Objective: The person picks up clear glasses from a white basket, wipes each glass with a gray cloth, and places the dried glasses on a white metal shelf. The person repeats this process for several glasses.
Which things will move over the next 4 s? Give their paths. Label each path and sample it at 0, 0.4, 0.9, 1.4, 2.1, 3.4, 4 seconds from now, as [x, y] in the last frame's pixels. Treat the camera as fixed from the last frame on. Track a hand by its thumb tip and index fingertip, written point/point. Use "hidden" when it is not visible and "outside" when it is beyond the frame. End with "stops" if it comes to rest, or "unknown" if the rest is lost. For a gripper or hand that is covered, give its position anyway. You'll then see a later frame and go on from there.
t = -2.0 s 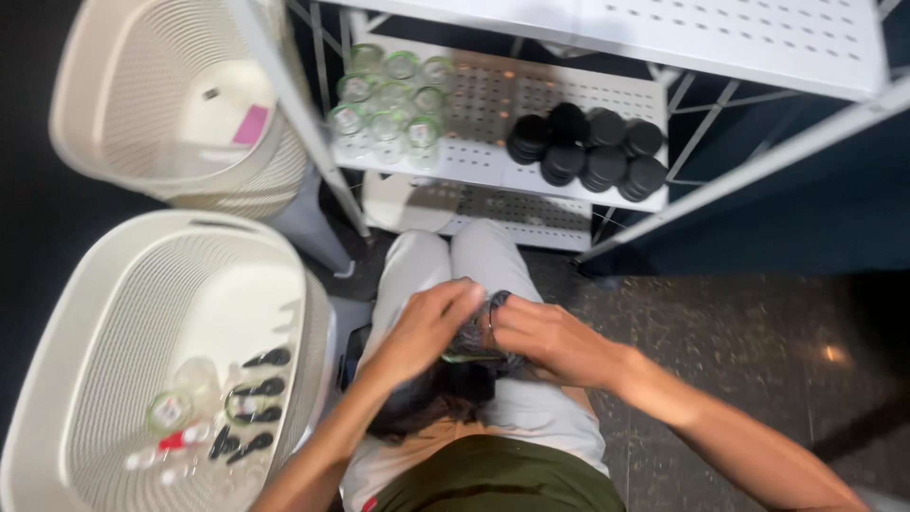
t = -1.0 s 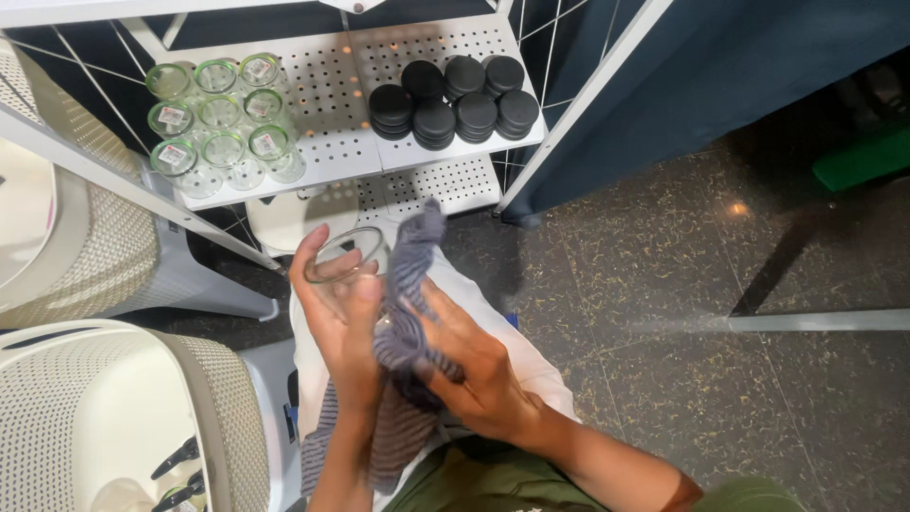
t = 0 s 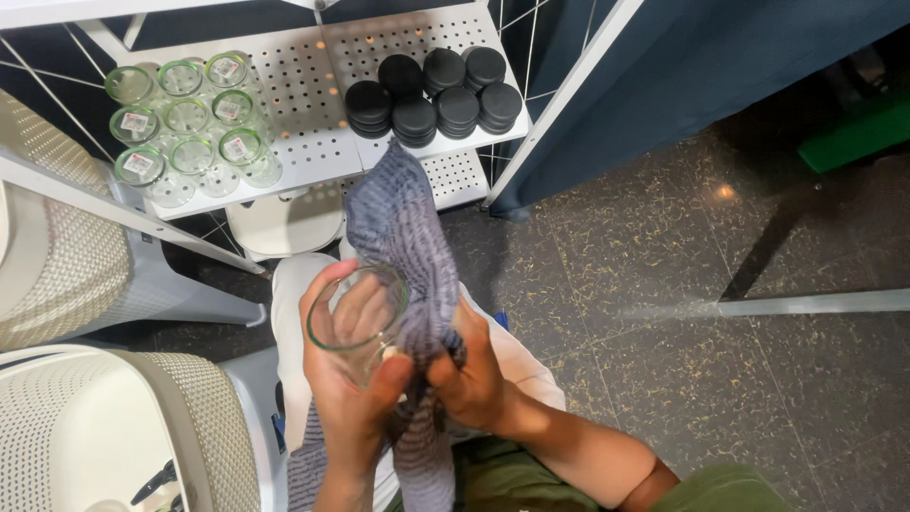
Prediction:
clear drinking glass: [361, 321] [371, 304] [380, 319] [375, 329] [381, 304] [424, 324] [410, 330]
gray striped cloth: [415, 306] [419, 335] [432, 344] [427, 350] [428, 355] [450, 427] [443, 427]
left hand: [396, 362]/[352, 271] [365, 354]/[354, 288] [327, 341]/[338, 278] [342, 348]/[353, 285] [349, 336]/[363, 292] [473, 330]/[394, 296] [446, 305]/[381, 295]
right hand: [427, 357]/[408, 329] [421, 363]/[432, 272] [450, 316]/[428, 318] [449, 343]/[407, 311] [425, 333]/[415, 302] [487, 319]/[454, 322] [441, 305]/[412, 308]

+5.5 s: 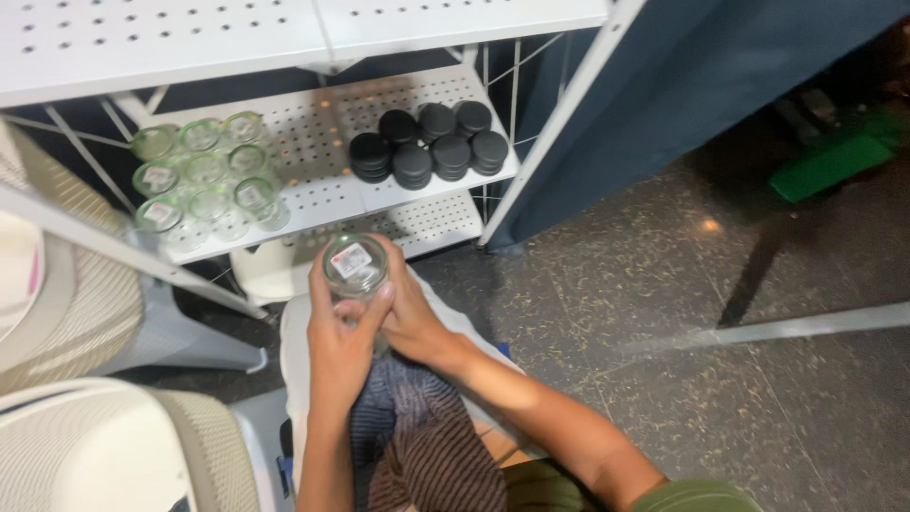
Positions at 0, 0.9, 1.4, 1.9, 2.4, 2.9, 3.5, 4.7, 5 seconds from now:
clear drinking glass: [355, 273] [315, 214] [301, 191] [289, 158] [293, 155] [295, 157] [256, 140] hidden hidden
left hand: [395, 290]/[336, 248] [337, 225]/[293, 217] [323, 205]/[289, 208] [322, 186]/[292, 188] [321, 177]/[288, 174] [324, 174]/[290, 165] [301, 197]/[282, 190] outside outside
right hand: [340, 315]/[366, 243] [333, 233]/[326, 193] [304, 209]/[316, 171] [315, 190]/[315, 156] [306, 190]/[310, 148] [302, 189]/[305, 146] [291, 208]/[284, 169] outside outside

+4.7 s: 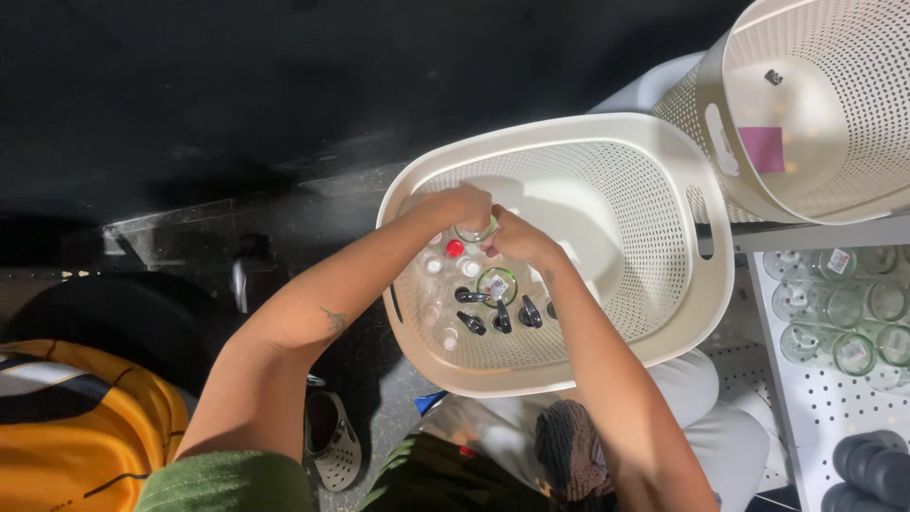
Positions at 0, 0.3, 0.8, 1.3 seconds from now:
clear drinking glass: [473, 225] [494, 223] [670, 276] [706, 451]
left hand: [483, 228]/[480, 224] [509, 236]/[505, 220] [640, 318]/[645, 272] [719, 455]/[720, 423]
right hand: [492, 248]/[490, 217] [502, 238]/[507, 210] [644, 360]/[653, 309] outside

